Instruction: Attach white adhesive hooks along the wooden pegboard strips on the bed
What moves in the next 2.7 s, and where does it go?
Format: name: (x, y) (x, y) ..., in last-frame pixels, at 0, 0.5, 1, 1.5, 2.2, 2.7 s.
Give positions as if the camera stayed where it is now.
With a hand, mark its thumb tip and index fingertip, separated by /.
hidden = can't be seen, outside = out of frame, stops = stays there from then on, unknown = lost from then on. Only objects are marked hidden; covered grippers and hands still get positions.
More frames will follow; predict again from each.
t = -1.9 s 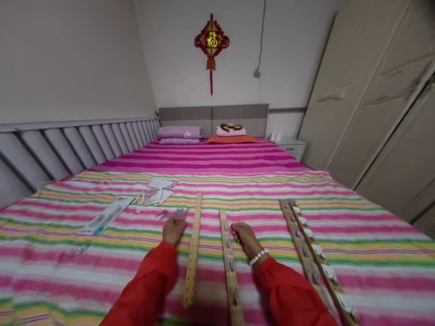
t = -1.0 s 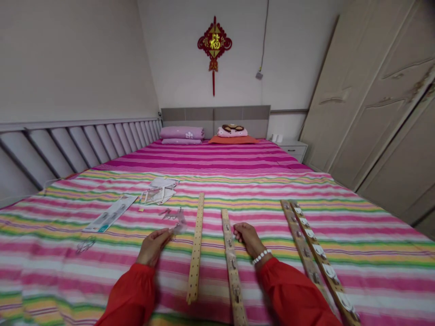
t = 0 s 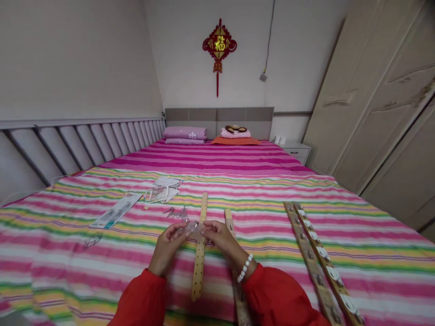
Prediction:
clear adhesive hook: (196, 227) (210, 225) (217, 224) (224, 218) (230, 212) (229, 212)
clear adhesive hook: (187, 229) (183, 233) (179, 236) stops
clear adhesive hook: (186, 230) (181, 234) (177, 236) stops
left hand: (190, 232)/(186, 226) (186, 237)/(183, 230) (216, 229)/(213, 225) (223, 218)/(221, 217) (229, 208)/(225, 208) (225, 209)/(225, 210)
right hand: (200, 232)/(202, 226) (212, 221)/(214, 224) (219, 227)/(221, 227) (231, 221)/(230, 224) (233, 212)/(235, 219) (232, 213)/(235, 219)

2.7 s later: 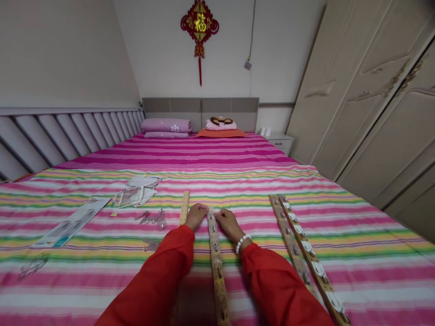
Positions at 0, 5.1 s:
wooden strip with a row of clear hooks: (216, 259) (268, 273)
clear adhesive hook: (212, 212) (267, 215)
left hand: (208, 209)/(207, 209) (203, 253)/(205, 247)
right hand: (215, 213)/(219, 219) outside

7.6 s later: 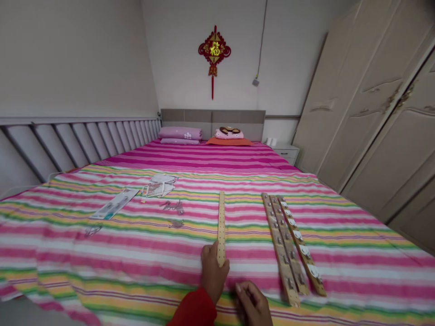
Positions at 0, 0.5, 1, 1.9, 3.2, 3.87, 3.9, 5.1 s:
clear adhesive hook: (177, 223) (177, 224) (182, 232) (221, 267) (222, 274) stops
clear adhesive hook: (174, 225) (176, 225) (179, 231) (179, 243) stops
left hand: (224, 259)/(221, 242) (175, 229)/(175, 224) (181, 239)/(182, 238) (215, 277)/(215, 266) (224, 258)/(222, 255) (222, 258)/(219, 255) (222, 257)/(219, 255) (227, 260)/(215, 255)

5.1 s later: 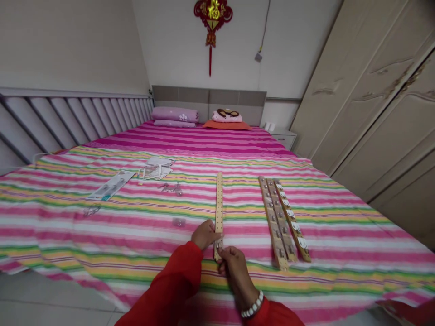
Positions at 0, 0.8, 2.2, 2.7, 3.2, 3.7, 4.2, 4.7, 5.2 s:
clear adhesive hook: (179, 222) (179, 222) (219, 239) (222, 225) stops
left hand: (225, 235)/(213, 231) (176, 216)/(177, 219) (214, 238)/(210, 239) (221, 219)/(217, 218) (216, 222)/(216, 219) (216, 223)/(215, 221) (221, 221)/(215, 223) stops
right hand: (218, 247)/(222, 255) (232, 243)/(231, 255) (228, 236)/(227, 242) (227, 228)/(229, 234) (225, 230)/(227, 235) (225, 230)/(228, 234) (222, 230)/(228, 229) (217, 230)/(226, 230) (225, 233)/(228, 228)

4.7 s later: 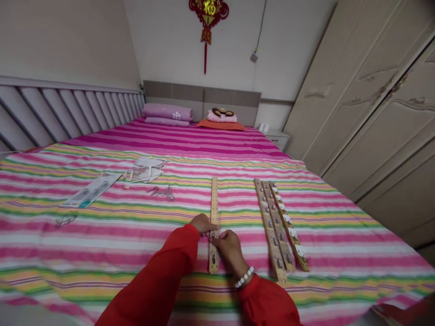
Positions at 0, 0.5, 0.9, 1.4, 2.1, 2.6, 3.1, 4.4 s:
clear adhesive hook: (170, 197) (170, 197) (170, 197) (168, 195) (216, 219) (213, 233) (213, 229) (216, 215)
left hand: (221, 229)/(211, 233) (218, 227)/(208, 233) (177, 198)/(171, 201) (175, 197)/(173, 202) (218, 220)/(215, 224) (209, 209)/(206, 214) (208, 227)/(205, 230) (215, 214)/(212, 214)
right hand: (212, 238)/(221, 238) (221, 242)/(223, 237) (224, 238)/(229, 241) (225, 238)/(225, 239) (221, 218)/(221, 220) (222, 214)/(223, 217) (222, 216)/(221, 218) (218, 214)/(220, 217)

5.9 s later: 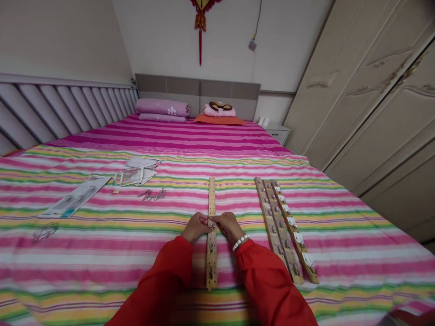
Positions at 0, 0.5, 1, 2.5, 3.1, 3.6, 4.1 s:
clear adhesive hook: (147, 194) (147, 194) (145, 196) (217, 211) (213, 207) stops
left hand: (215, 230)/(206, 220) (212, 231)/(206, 221) (155, 199)/(154, 197) (216, 211)/(212, 213) (212, 207)/(209, 206) (212, 209)/(209, 208) (212, 211)/(208, 207)
right hand: (209, 217)/(219, 221) (211, 217)/(222, 222) (217, 210)/(219, 219) (222, 211)/(221, 214) (216, 204)/(218, 207) stops

